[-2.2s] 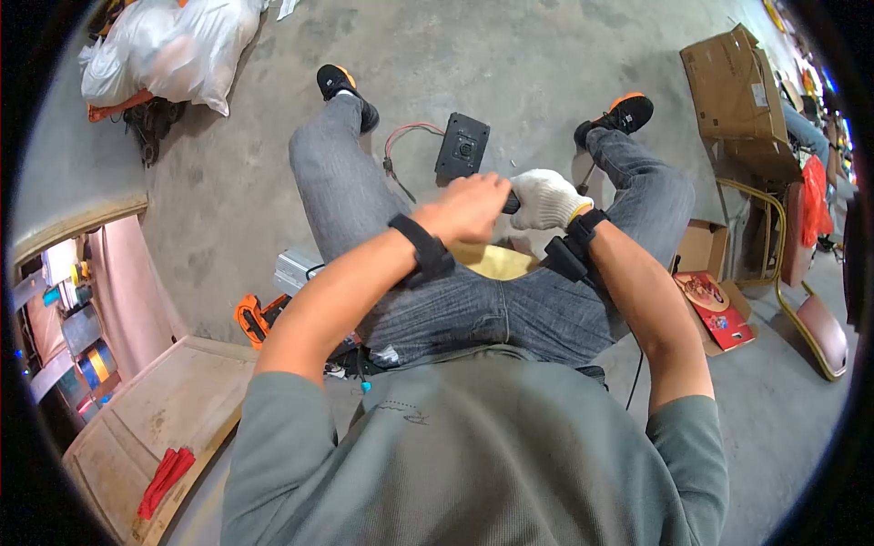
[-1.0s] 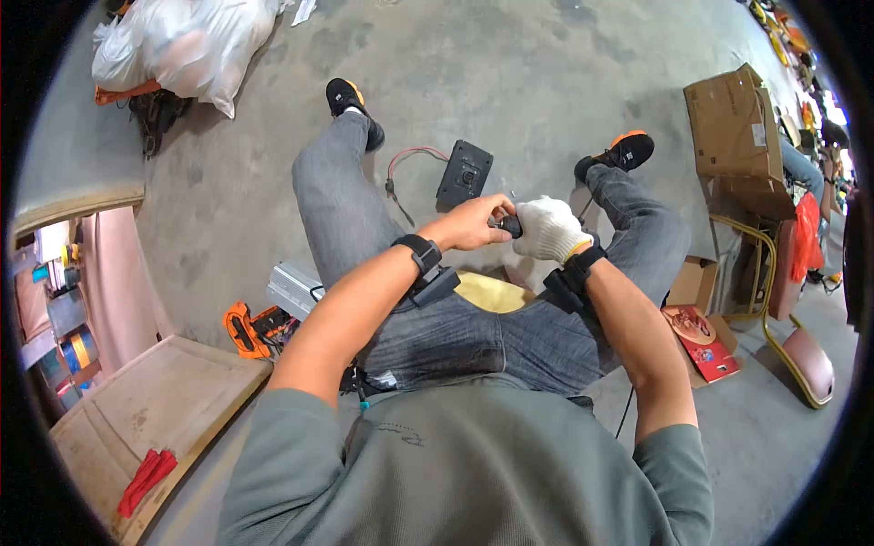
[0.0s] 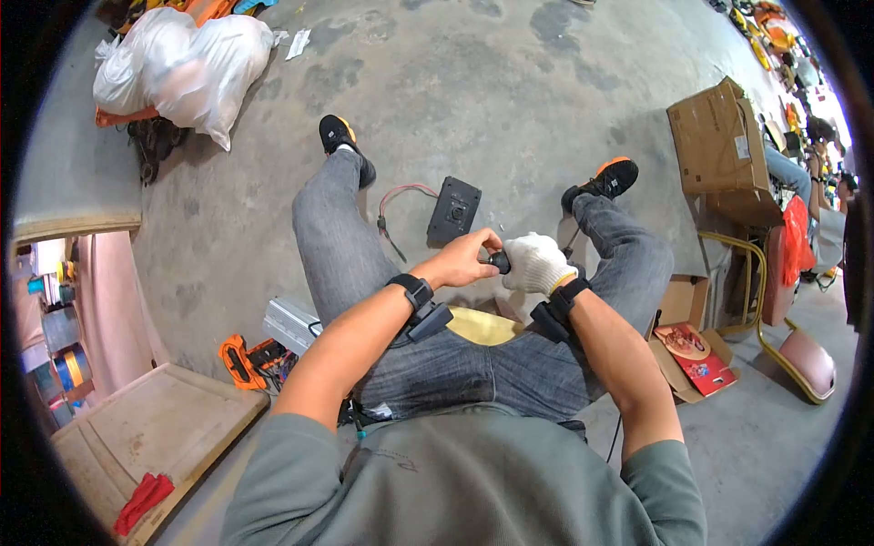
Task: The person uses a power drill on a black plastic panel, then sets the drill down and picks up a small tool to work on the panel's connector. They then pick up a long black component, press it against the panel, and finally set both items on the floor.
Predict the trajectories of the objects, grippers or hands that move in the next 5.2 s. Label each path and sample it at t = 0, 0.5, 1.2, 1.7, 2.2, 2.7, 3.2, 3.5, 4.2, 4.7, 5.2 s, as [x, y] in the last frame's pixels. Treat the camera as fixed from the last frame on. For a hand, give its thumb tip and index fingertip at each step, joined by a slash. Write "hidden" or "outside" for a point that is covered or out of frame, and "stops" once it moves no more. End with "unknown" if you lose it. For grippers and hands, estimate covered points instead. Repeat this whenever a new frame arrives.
black power drill: [504, 263] [502, 264] [503, 265] [500, 264] [500, 265] [499, 266] [498, 266] [497, 266] [499, 266] [505, 257] [696, 184]
thin metal screwdriver bit: [483, 261] [483, 258] [483, 258] [482, 258] [482, 259] [481, 258] [481, 259] [477, 262] [479, 258] [469, 235] [469, 224]
left hand: [505, 263]/[498, 248] [502, 268]/[497, 249] [502, 259]/[496, 250] [498, 262]/[492, 251] [500, 263]/[493, 248] [499, 259]/[492, 250] [497, 269]/[494, 251] [490, 244]/[483, 262] [481, 255]/[474, 263] [463, 230]/[460, 238] [462, 223]/[458, 228]
right hand: [511, 277]/[513, 261] [508, 277]/[510, 262] [503, 276]/[510, 263] [504, 277]/[508, 261] [503, 277]/[506, 260] [504, 277]/[509, 266] [503, 276]/[510, 267] [504, 277]/[509, 265] [508, 275]/[512, 266] [511, 271]/[516, 262] [743, 172]/[734, 172]

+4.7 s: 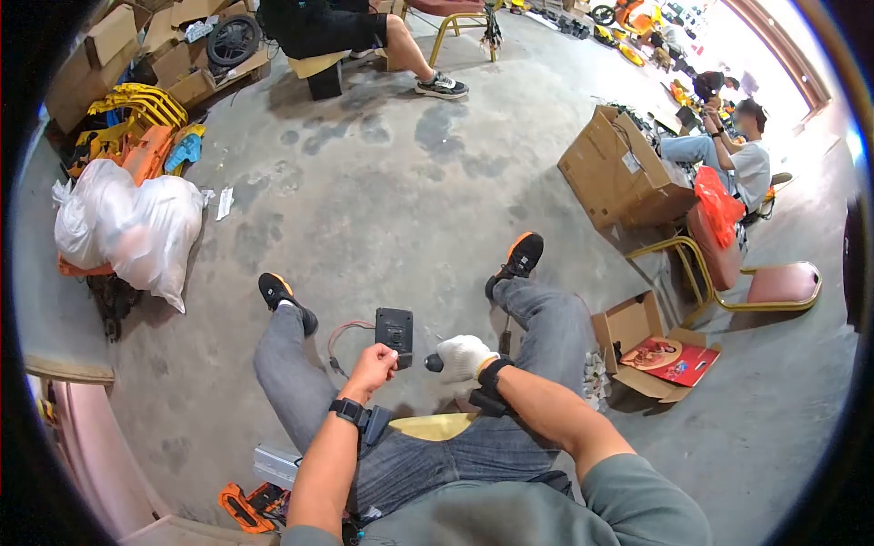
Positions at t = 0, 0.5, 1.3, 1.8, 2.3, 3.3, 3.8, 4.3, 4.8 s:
black power drill: [438, 363] [566, 240] [543, 318] hidden hidden hidden hidden hidden hidden
black plastic panel with connector and wires: [395, 336] [395, 336] [395, 336] [395, 336] [395, 336] [397, 335] [377, 304] [365, 336] [381, 325]
thin metal screwdriver bit: [403, 355] [400, 346] [398, 377] [418, 366] [415, 353] [437, 318] [415, 312] [392, 350] [387, 345]
left hand: [396, 353]/[396, 360] [393, 347]/[392, 352] [389, 372]/[388, 377] [411, 364]/[409, 370] [411, 351]/[409, 356] [391, 334]/[390, 339] [365, 306]/[370, 300] [362, 357]/[363, 327] [374, 356]/[378, 314]
right hand: [447, 373]/[450, 364] [603, 205]/[598, 209] [528, 304]/[543, 307] [532, 289]/[537, 290] [430, 342]/[429, 333] [448, 317]/[447, 316] [432, 310]/[429, 306] [408, 355]/[411, 351] [397, 345]/[404, 342]

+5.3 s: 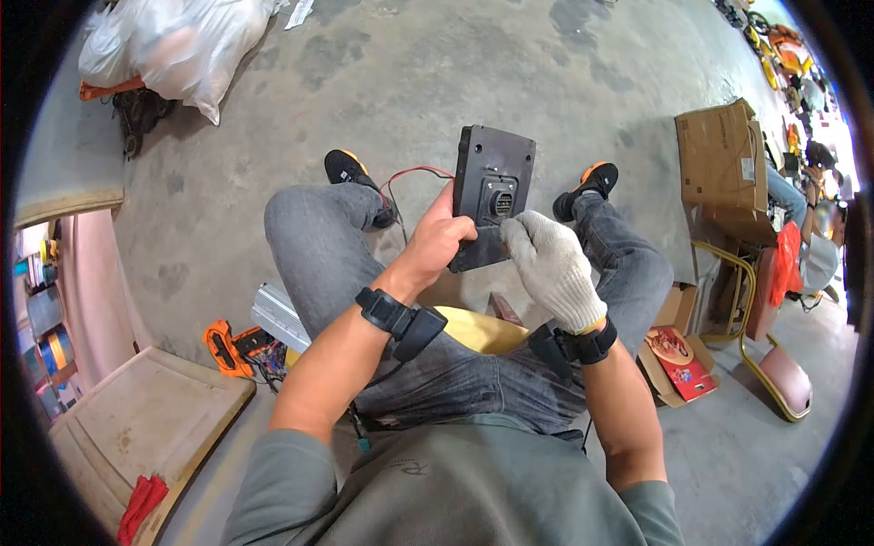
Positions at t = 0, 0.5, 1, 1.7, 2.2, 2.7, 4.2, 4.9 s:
black plastic panel with connector and wires: [493, 198] [491, 196] [484, 203] [472, 203] [462, 197] [470, 226] [498, 217] [487, 211]
thin metal screwdriver bit: [493, 225] [485, 225] hidden hidden hidden hidden [511, 242] hidden
left hand: [469, 234]/[486, 178] [470, 231]/[485, 182] [475, 233]/[479, 194] [461, 194]/[468, 197] [450, 177]/[461, 195] [455, 186]/[485, 209] [483, 223]/[490, 214] [493, 227]/[486, 211]
right hand: [511, 227]/[515, 233] [499, 226]/[510, 230] [502, 213]/[507, 231] [497, 210]/[481, 239] [485, 206]/[475, 225] [476, 238]/[486, 240] [524, 244]/[533, 253] [526, 222]/[515, 246]

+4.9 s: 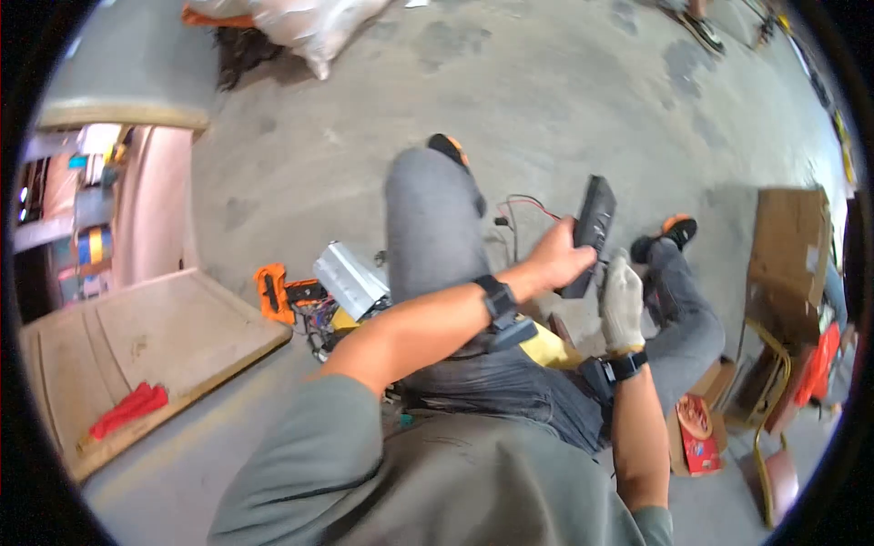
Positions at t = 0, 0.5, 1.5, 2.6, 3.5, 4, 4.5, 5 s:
black plastic panel with connector and wires: [590, 235] [605, 216] [623, 222] [613, 201] [584, 215] [597, 213] [602, 221] [598, 228]
left hand: [590, 251]/[585, 234] [598, 252]/[585, 228] [598, 261]/[599, 230] [608, 238]/[592, 211] [590, 213]/[577, 209] [588, 194]/[596, 203] [591, 196]/[599, 209] [595, 211]/[597, 217]
right hand: [620, 256]/[602, 275] [615, 238]/[600, 256] [604, 262]/[600, 247] [610, 236]/[604, 229] [693, 226]/[680, 244] [645, 284]/[631, 277] [645, 283]/[634, 272] [664, 286]/[658, 269]

